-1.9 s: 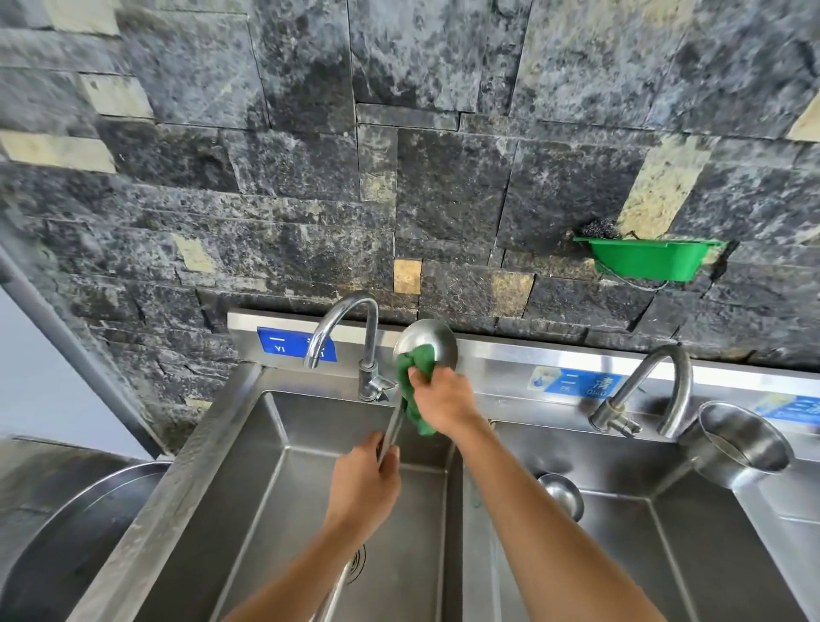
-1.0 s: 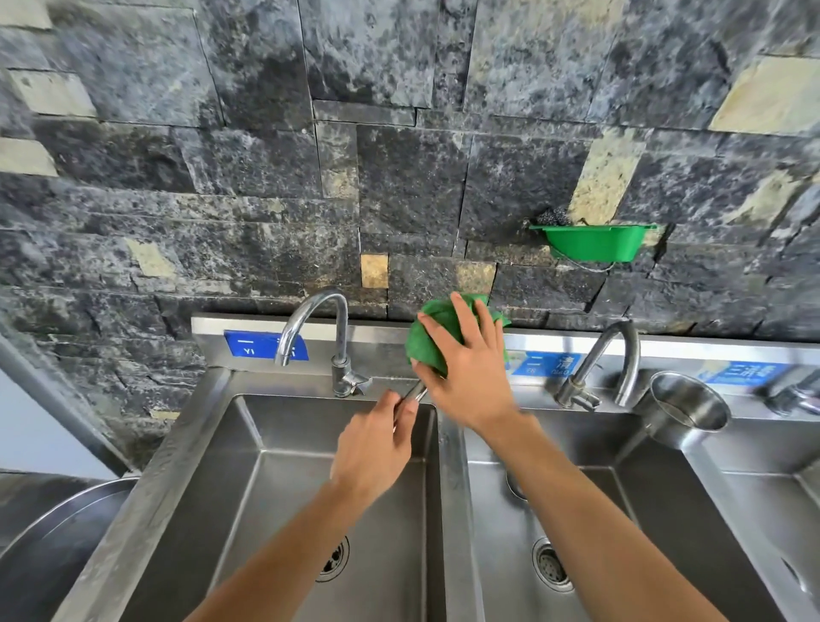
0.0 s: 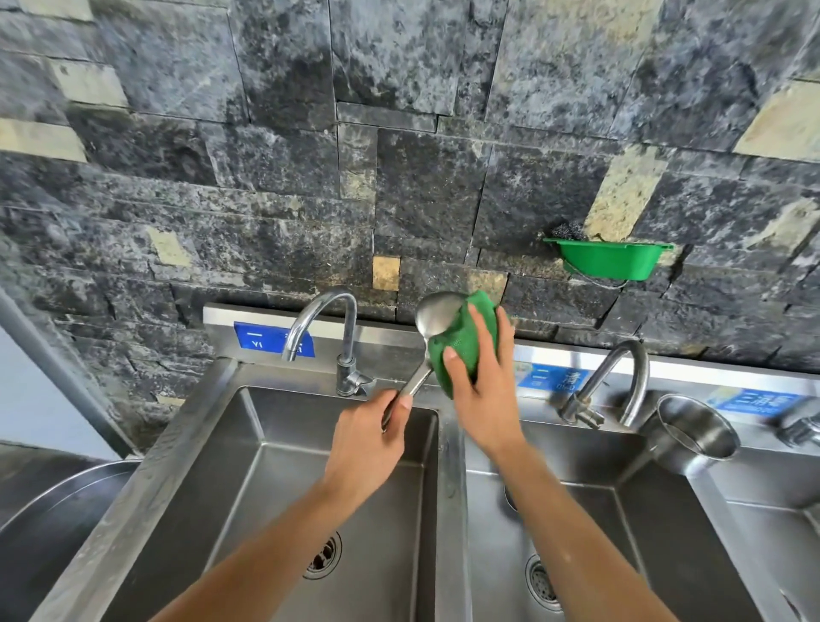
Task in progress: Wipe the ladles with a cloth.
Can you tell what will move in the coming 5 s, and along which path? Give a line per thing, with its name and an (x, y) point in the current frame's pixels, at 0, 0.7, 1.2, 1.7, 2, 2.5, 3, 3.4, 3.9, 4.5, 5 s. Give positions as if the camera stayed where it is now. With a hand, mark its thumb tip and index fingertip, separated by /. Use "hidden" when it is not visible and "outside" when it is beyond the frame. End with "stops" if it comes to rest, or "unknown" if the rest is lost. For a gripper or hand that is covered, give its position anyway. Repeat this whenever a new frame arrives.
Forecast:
steel ladle with lighter wooden handle: (402, 398) (402, 426) (390, 419) (417, 389) (407, 377) (395, 353) (330, 376) (207, 320) (253, 335) (391, 389) (562, 534)
green cloth: (463, 341) (460, 313) (416, 350) (437, 311) (419, 338) (386, 340) (346, 420) (460, 488) (376, 447) (468, 457) (588, 588)
left hand: (405, 397)/(393, 420) (409, 422)/(398, 441) (409, 391)/(418, 390) (408, 414)/(413, 435) (398, 412)/(400, 440) (390, 388)/(388, 395) (280, 289)/(286, 284) (112, 242)/(138, 241) (173, 264)/(190, 256) (351, 284)/(365, 307) (521, 411)/(548, 442)
right hand: (450, 351)/(464, 313) (438, 301)/(449, 311) (428, 335)/(416, 336) (432, 298)/(432, 296) (415, 319)/(418, 315) (371, 336)/(376, 329) (338, 428)/(334, 411) (461, 489)/(449, 463) (364, 477)/(367, 421) (478, 454)/(454, 453) (587, 576)/(562, 560)

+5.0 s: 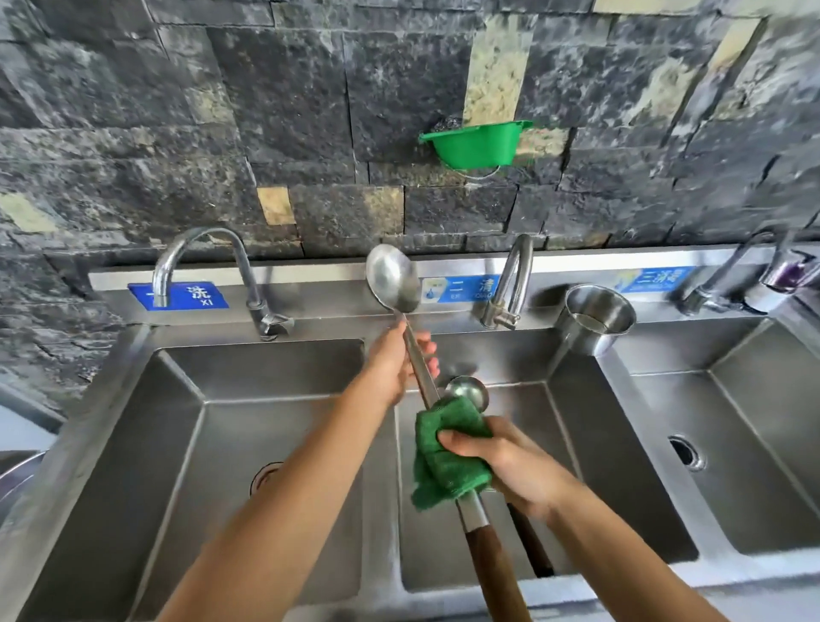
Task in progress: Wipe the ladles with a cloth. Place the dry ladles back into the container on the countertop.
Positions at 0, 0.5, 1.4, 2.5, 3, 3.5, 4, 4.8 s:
steel ladle with lighter wooden handle: (437, 413) (473, 466) (446, 471) (443, 477) stops
green cloth: (450, 450) (474, 491) (448, 491) (470, 471) (482, 437) (417, 403) (377, 443) (373, 449)
left hand: (405, 315)/(430, 339) (461, 437)/(460, 436) (442, 449)/(444, 448) (459, 434)/(454, 444) (497, 420)/(486, 412) (387, 382)/(392, 374) (349, 430)/(350, 425) (435, 390)/(438, 388)
right hand: (443, 439)/(433, 434) (466, 487)/(471, 487) (441, 477)/(450, 479) (461, 455)/(466, 457) (505, 418)/(467, 411) (453, 395)/(447, 393) (408, 435)/(404, 431) (496, 470)/(504, 473)

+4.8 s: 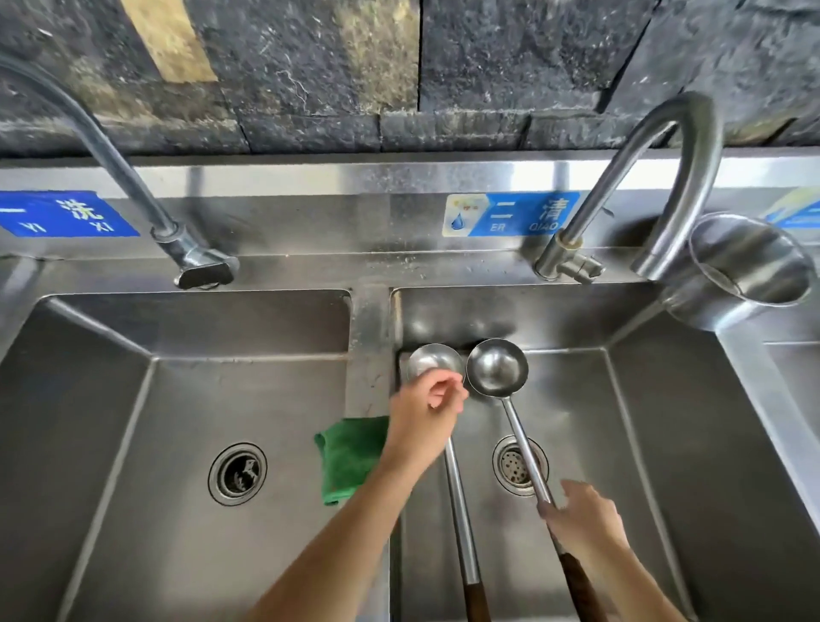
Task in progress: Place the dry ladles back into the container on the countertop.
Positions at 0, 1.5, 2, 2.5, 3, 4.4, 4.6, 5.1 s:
steel ladle with lighter wooden handle: (457, 494) (452, 473) (451, 464) (467, 468) (588, 521) hidden hidden hidden
steel ladle with dark wooden handle: (539, 485) (473, 470) (462, 467) (478, 470) (599, 524) hidden hidden hidden
left hand: (459, 389)/(464, 385) (470, 435)/(457, 445) (469, 438)/(462, 444) (484, 435)/(478, 442) (618, 468)/(611, 475) unknown
right hand: (543, 504)/(555, 509) (479, 519)/(478, 514) (458, 482)/(462, 472) (474, 512)/(469, 492) (615, 582)/(602, 573) unknown

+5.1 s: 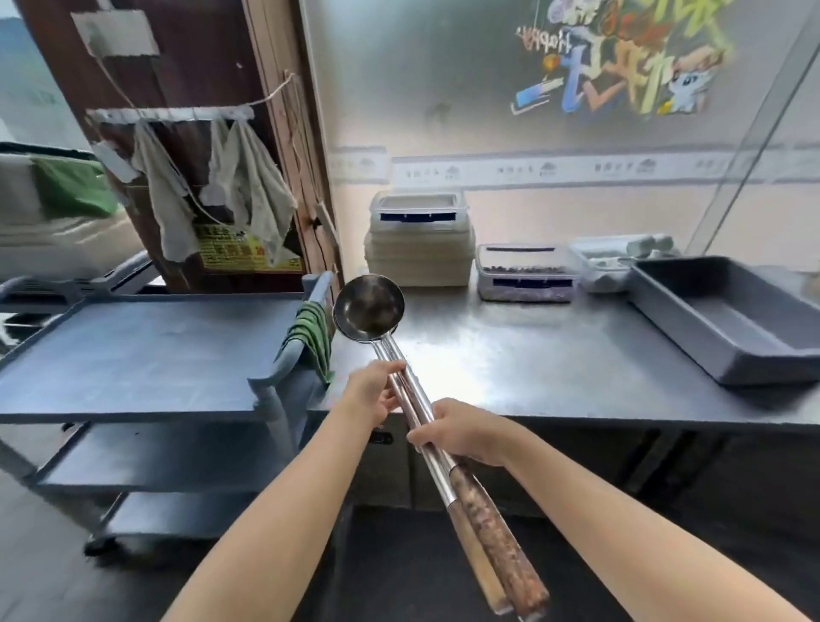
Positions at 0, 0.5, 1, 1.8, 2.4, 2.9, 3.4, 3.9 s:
steel ladle with lighter wooden handle: (420, 432) (577, 415) (778, 417) outside outside (816, 314) (779, 315) (765, 323)
steel ladle with dark wooden handle: (433, 428) (591, 416) (797, 420) outside outside outside (786, 315) (773, 324)
left hand: (407, 369)/(405, 370) (572, 359)/(566, 360) (769, 354)/(752, 358) outside/(811, 314) (812, 283)/(799, 291) (789, 291)/(784, 296) (759, 300)/(752, 306) (748, 308)/(740, 318)
right hand: (413, 440)/(426, 441) (569, 411)/(579, 415) (781, 408)/(783, 416) outside outside outside (793, 309)/(799, 311) (776, 311)/(777, 319)

